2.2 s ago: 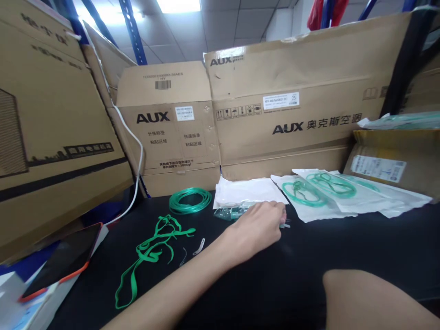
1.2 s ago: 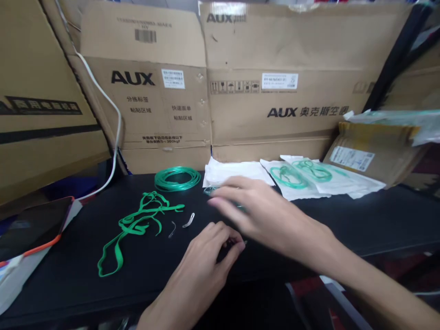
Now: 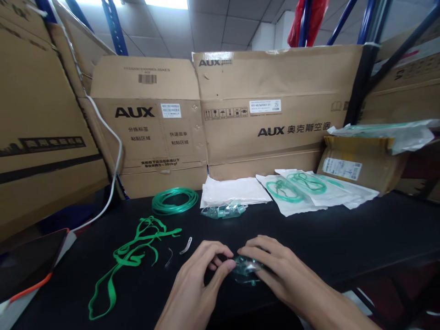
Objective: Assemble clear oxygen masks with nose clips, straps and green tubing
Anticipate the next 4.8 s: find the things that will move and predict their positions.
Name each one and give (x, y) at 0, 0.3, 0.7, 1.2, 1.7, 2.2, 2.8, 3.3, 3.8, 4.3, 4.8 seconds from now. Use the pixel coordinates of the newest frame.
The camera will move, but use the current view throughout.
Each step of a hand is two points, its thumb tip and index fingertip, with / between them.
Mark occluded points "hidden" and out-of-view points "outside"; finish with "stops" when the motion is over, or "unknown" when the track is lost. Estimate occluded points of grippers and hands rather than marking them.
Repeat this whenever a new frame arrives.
left hand: (228, 259)/(232, 260) (229, 258)/(236, 262) (236, 266)/(238, 265) (238, 271)/(236, 262) (237, 271)/(239, 257) (232, 272)/(238, 254) (239, 270)/(241, 261) (233, 273)/(237, 255) (234, 273)/(237, 254) (236, 272)/(239, 254) (237, 274)/(240, 253)
right hand: (253, 266)/(235, 257) (256, 262)/(235, 257) (256, 263)/(234, 257) (259, 264)/(238, 257) (264, 264)/(239, 257) (264, 266)/(242, 256) (264, 269)/(241, 259) (266, 266)/(244, 255) (270, 269)/(246, 260) (271, 269)/(246, 259) (270, 275)/(245, 264)

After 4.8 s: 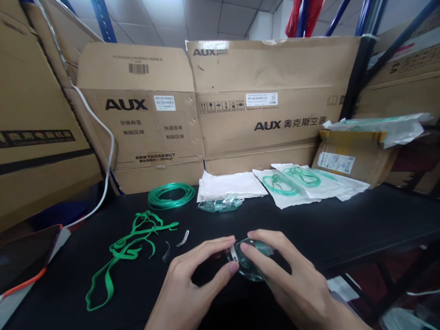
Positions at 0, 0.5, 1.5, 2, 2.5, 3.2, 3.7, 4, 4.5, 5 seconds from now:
clear green oxygen mask: (248, 259) (251, 261) (239, 271) (235, 267) (229, 253) (233, 260) (230, 263) (227, 262) (227, 265) (235, 265)
silver metal nose clip: (234, 254) (232, 252) (235, 259) (239, 252) (238, 260) (239, 270) (234, 273) (230, 269) (227, 268) (232, 259)
left hand: (233, 263)/(236, 243) (233, 259)/(237, 241) (225, 273)/(240, 245) (228, 274)/(247, 238) (229, 262)/(233, 254) (236, 274)/(236, 275) (232, 271)/(231, 283) (223, 264)/(225, 276) (230, 269)/(229, 279) (231, 266)/(233, 273)
right hand: (264, 262)/(240, 253) (266, 268)/(242, 258) (240, 270)/(228, 259) (233, 268)/(230, 255) (242, 264)/(248, 261) (242, 257)/(247, 267) (239, 264)/(239, 271) (235, 257)/(234, 267) (233, 256)/(231, 258) (227, 280)/(233, 258)

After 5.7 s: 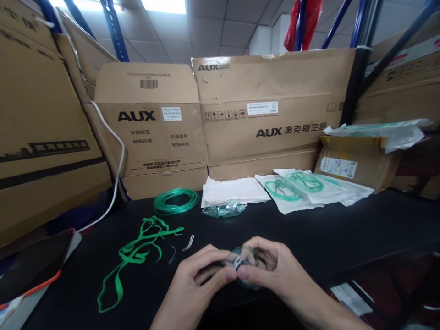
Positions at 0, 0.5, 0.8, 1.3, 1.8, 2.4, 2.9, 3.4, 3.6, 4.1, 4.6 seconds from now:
clear green oxygen mask: (244, 268) (243, 267) (242, 267) (242, 268) (243, 267) (242, 270) (242, 275) (245, 280) (246, 285) (246, 295) (256, 311)
silver metal nose clip: (237, 263) (238, 262) (237, 263) (240, 262) (240, 262) (241, 275) (242, 281) (245, 288) (245, 296) (249, 308) (256, 325)
left hand: (238, 270)/(240, 267) (237, 271)/(240, 262) (237, 270)/(240, 262) (235, 267)/(239, 268) (235, 266)/(238, 271) (244, 276)/(243, 272) (241, 286)/(240, 288) (245, 287)/(242, 295) (247, 291)/(243, 303) (251, 302)/(244, 307) (261, 322)/outside
right hand: (236, 281)/(242, 265) (237, 275)/(241, 267) (236, 271)/(242, 271) (237, 281)/(243, 272) (237, 277)/(242, 272) (244, 288)/(247, 273) (242, 290)/(245, 284) (244, 292)/(247, 292) (244, 304)/(249, 301) (247, 310)/(253, 312) (250, 324)/(258, 327)

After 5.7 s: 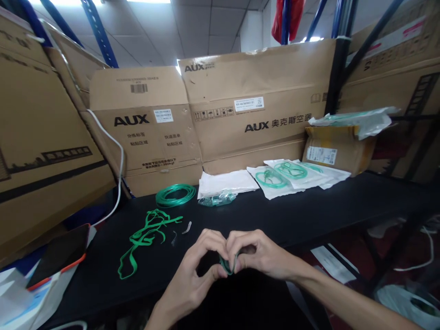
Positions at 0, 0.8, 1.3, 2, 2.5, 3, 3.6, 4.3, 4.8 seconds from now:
clear green oxygen mask: (228, 266) (227, 266) (229, 259) (228, 259) (228, 259) (229, 258) (231, 255) (230, 257) (231, 259)
silver metal nose clip: (231, 272) (229, 271) (230, 265) (226, 265) (227, 266) (229, 264) (229, 261) (229, 262) (233, 260)
left hand: (230, 268)/(226, 265) (229, 270)/(225, 269) (227, 259)/(227, 264) (230, 259)/(224, 263) (231, 261)/(226, 267) (229, 261)/(228, 263) (226, 256)/(229, 263) (226, 257)/(229, 266) (226, 261)/(229, 273)
right hand: (228, 272)/(233, 275) (225, 268)/(230, 276) (228, 264)/(233, 268) (227, 269)/(232, 271) (224, 267)/(234, 271) (228, 267)/(235, 268) (225, 271)/(233, 261) (225, 262)/(235, 265) (225, 263)/(233, 267)

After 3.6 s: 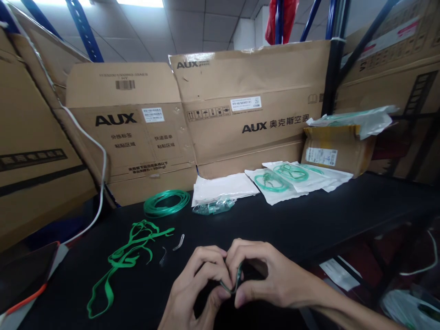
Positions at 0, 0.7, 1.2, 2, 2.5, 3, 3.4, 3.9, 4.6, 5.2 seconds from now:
clear green oxygen mask: (234, 281) (233, 283) (234, 286) (230, 260) (226, 246) (226, 245) stops
silver metal nose clip: (232, 291) (232, 292) (236, 288) (222, 255) (228, 253) (227, 253) (227, 254) (226, 253) (226, 254) (228, 244)
green elastic straps: (127, 253) (127, 253) (127, 253) (127, 253) (127, 253) (127, 253) (128, 252) (122, 253) (131, 256) (147, 229)
left hand: (228, 284)/(232, 292) (227, 283)/(231, 295) (227, 287)/(231, 306) (216, 261)/(222, 266) (191, 254)/(198, 249) (134, 262)/(130, 255) (122, 257)/(126, 260) (109, 251)/(115, 244) (124, 262)/(125, 267) (156, 195)/(155, 194)
right hand: (228, 308)/(237, 290) (227, 294)/(240, 295) (227, 296)/(237, 298) (230, 273)/(218, 250) (240, 254)/(224, 246) stops

